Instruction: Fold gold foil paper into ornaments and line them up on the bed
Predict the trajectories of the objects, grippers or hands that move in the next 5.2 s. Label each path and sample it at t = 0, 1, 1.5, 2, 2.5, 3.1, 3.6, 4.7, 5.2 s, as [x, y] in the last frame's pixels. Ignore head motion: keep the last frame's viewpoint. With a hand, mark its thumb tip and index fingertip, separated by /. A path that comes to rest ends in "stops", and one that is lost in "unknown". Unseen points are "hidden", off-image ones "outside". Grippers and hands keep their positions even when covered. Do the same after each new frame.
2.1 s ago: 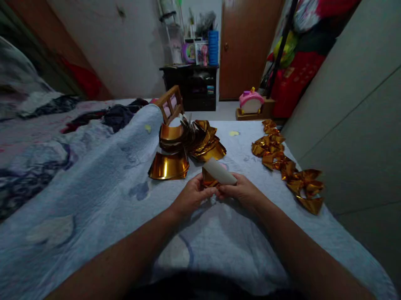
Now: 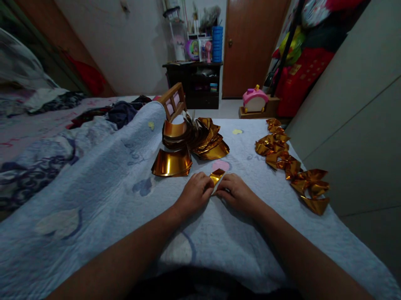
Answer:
gold foil sheet with white backing: [217, 179] [216, 180] [216, 179] [216, 178] [216, 178] [216, 179] [217, 179] [223, 191] [223, 188]
left hand: [212, 189]/[213, 190] [212, 189]/[214, 191] [214, 192]/[213, 191] [213, 192]/[213, 191] [215, 192]/[216, 189] [214, 193]/[217, 190] [213, 192]/[217, 190] [210, 191]/[213, 189] [214, 186]/[215, 180]
right hand: [216, 192]/[214, 194] [218, 187]/[220, 190] [219, 187]/[220, 190] [219, 185]/[220, 190] [219, 187]/[220, 187] [220, 187]/[224, 182] [230, 186]/[230, 181] [225, 184]/[226, 180] [227, 182]/[223, 180]

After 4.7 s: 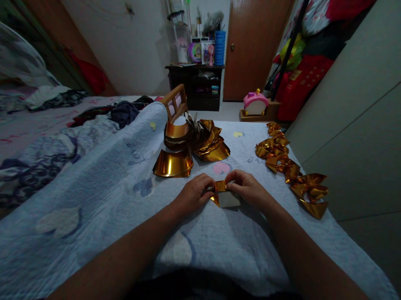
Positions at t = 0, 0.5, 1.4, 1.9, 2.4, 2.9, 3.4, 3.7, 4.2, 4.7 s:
gold foil sheet with white backing: [224, 193] [223, 190] [220, 185] [220, 183] [221, 183] [220, 184] [222, 182] [222, 183] [221, 183] [220, 186]
left hand: [211, 193]/[214, 191] [215, 187]/[216, 182] [214, 193]/[220, 189] [221, 203]/[223, 200] [223, 205]/[226, 204] [221, 208]/[227, 202] [214, 191]/[216, 194] [220, 197]/[220, 202] [220, 198]/[219, 192] [217, 199]/[218, 202]
right hand: [226, 186]/[226, 182] [227, 184]/[223, 182] [225, 182]/[226, 180] [226, 188]/[223, 185] [229, 188]/[224, 191] [230, 189]/[227, 192] [232, 189]/[229, 190] [233, 191]/[230, 191] [226, 196]/[223, 199] [227, 195]/[223, 200]

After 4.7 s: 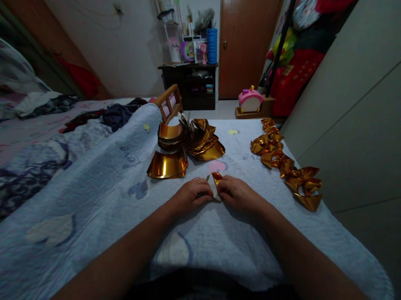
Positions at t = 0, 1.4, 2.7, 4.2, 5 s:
left hand: [213, 197]/[213, 200] [214, 196]/[215, 199] [214, 195]/[214, 196] [210, 196]/[213, 200] [203, 186]/[210, 186]
right hand: [223, 193]/[219, 199] [220, 196]/[222, 198] [218, 196]/[219, 196] [217, 196]/[216, 190] [226, 192]/[224, 193]

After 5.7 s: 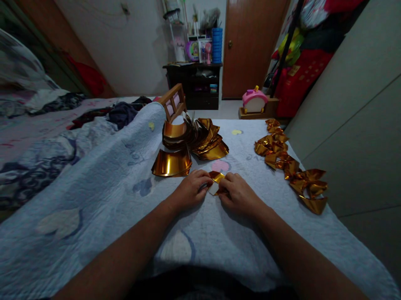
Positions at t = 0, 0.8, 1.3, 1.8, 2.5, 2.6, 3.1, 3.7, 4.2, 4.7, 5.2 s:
left hand: [207, 188]/[214, 186] [212, 185]/[214, 186] [213, 189]/[214, 188] [209, 187]/[211, 187] [210, 185]/[210, 188] [210, 184]/[210, 187] [210, 184]/[211, 186] [212, 189]/[212, 191] [215, 188]/[220, 189] [212, 186]/[215, 186] [211, 184]/[208, 184]
right hand: [221, 192]/[218, 190] [220, 187]/[218, 188] [221, 190]/[217, 188] [227, 186]/[223, 189] [227, 186]/[223, 189] [227, 186]/[222, 188] [226, 185]/[224, 188] [226, 189]/[224, 191] [224, 189]/[219, 191] [225, 185]/[224, 187] [225, 182]/[223, 181]

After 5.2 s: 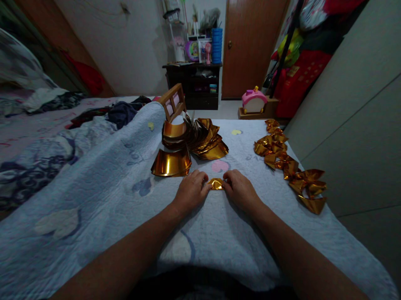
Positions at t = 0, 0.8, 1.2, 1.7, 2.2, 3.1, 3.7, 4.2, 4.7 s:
left hand: [210, 184]/[208, 184] [217, 188]/[214, 190] [218, 188]/[213, 192] [216, 190]/[215, 195] [219, 193]/[220, 192] [217, 190]/[217, 191] [219, 192]/[216, 195] [216, 189]/[210, 196] [212, 181]/[211, 190]
right hand: [225, 182]/[223, 181] [223, 184]/[225, 189] [220, 189]/[222, 192] [220, 192]/[222, 193] [220, 190]/[222, 193] [230, 189]/[233, 191] [218, 192]/[221, 193] [224, 189]/[226, 190] [225, 188]/[228, 190]

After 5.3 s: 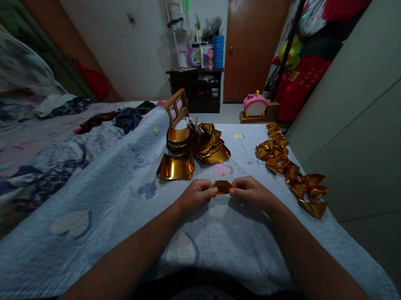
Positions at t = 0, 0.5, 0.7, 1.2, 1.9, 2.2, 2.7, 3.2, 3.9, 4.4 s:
gold foil sheet with white backing: [222, 187] [219, 183] [219, 183] [219, 183] [218, 185] [221, 190] [225, 198] [221, 184] stops
left hand: [220, 190]/[209, 198] [215, 183]/[206, 192] [218, 184]/[208, 193] [220, 186]/[220, 180] [219, 188]/[220, 185] [216, 189]/[218, 171] [216, 196]/[218, 189] [212, 182]/[211, 179] [212, 187]/[212, 186] [213, 187]/[213, 187]
right hand: [228, 192]/[234, 196] [226, 196]/[223, 173] [225, 189]/[220, 183] [224, 187]/[223, 184] [226, 187]/[225, 190] [225, 192]/[226, 196] [227, 197]/[223, 196] [233, 190]/[228, 183] [233, 192]/[229, 189] [233, 192]/[231, 189]

